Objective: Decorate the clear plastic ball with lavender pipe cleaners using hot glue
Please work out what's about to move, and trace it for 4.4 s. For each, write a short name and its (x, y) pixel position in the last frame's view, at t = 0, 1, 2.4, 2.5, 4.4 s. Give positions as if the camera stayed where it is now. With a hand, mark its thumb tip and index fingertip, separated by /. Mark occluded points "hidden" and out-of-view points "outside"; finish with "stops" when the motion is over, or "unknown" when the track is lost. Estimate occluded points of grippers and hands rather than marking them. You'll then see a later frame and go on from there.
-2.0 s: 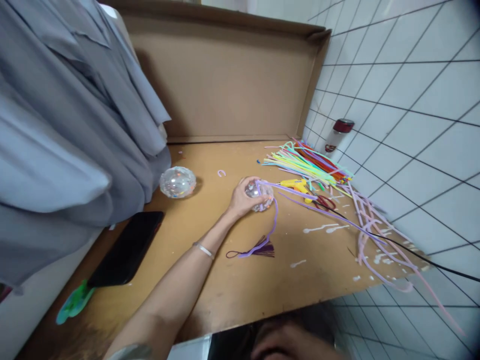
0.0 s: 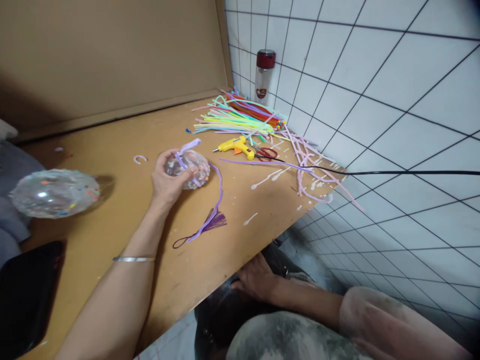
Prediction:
dark leather handbag: (229, 308) hidden (216, 318) (227, 311) (233, 309)

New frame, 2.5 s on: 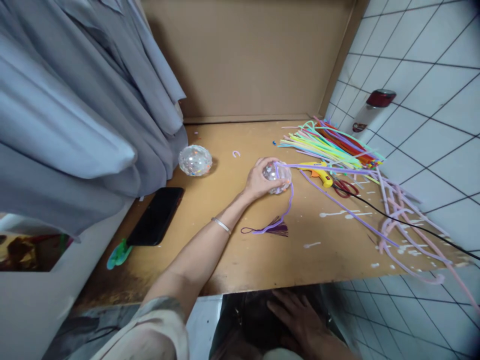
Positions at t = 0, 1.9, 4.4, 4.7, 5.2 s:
dark leather handbag: (257, 318) (266, 324) (265, 327) stops
right hand: (289, 346)/(268, 309) (305, 355)/(294, 359) (299, 322)/(291, 319) (293, 318)/(286, 313) (312, 315)/(299, 302)

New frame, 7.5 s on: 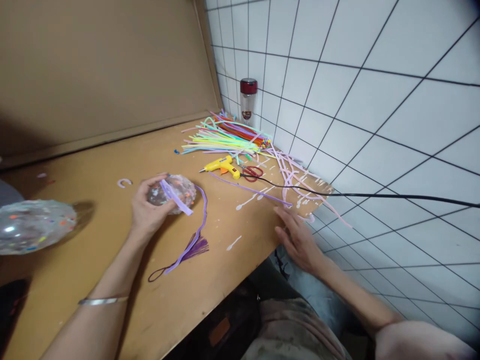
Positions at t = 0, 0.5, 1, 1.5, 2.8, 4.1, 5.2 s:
left hand: (183, 195)/(166, 179) (182, 198)/(169, 180) (184, 200)/(173, 179) (185, 198)/(173, 177) (184, 199)/(174, 177) (194, 210)/(174, 173) (192, 204)/(175, 174)
right hand: (279, 227)/(273, 207) (247, 221)/(236, 214) (162, 190)/(155, 190) (172, 190)/(170, 192) (174, 193)/(166, 196) (178, 191)/(168, 193) (176, 190)/(168, 191)

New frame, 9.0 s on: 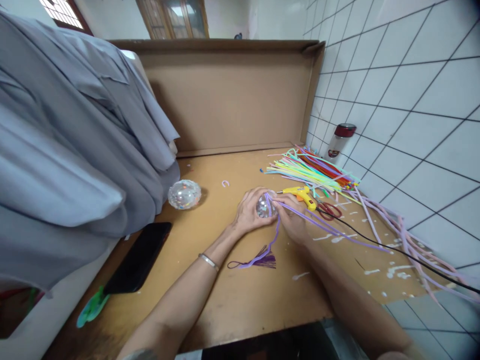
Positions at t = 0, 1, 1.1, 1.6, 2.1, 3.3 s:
clear plastic ball with lavender pipe cleaners: (266, 206) (264, 203) (263, 202) (265, 203) (264, 203) (256, 199)
loose lavender pipe cleaner: (345, 237) (345, 237) (345, 237) (345, 237) (345, 237) (313, 235)
left hand: (274, 216)/(269, 193) (271, 211)/(264, 189) (271, 211)/(263, 190) (272, 211)/(264, 190) (271, 211)/(263, 190) (264, 207)/(253, 188)
right hand: (276, 202)/(269, 202) (277, 202)/(269, 198) (277, 204)/(268, 201) (328, 184)/(321, 180) (321, 187)/(316, 188) (313, 234)/(311, 233)

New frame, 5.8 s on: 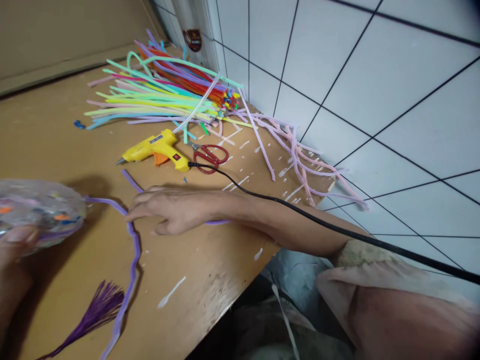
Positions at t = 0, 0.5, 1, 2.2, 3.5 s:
clear plastic ball with lavender pipe cleaners: hidden hidden (5, 216) (4, 231) outside
right hand: (154, 227)/(126, 229) (154, 225)/(130, 235) (157, 218)/(133, 229) (69, 200)/(57, 205) outside

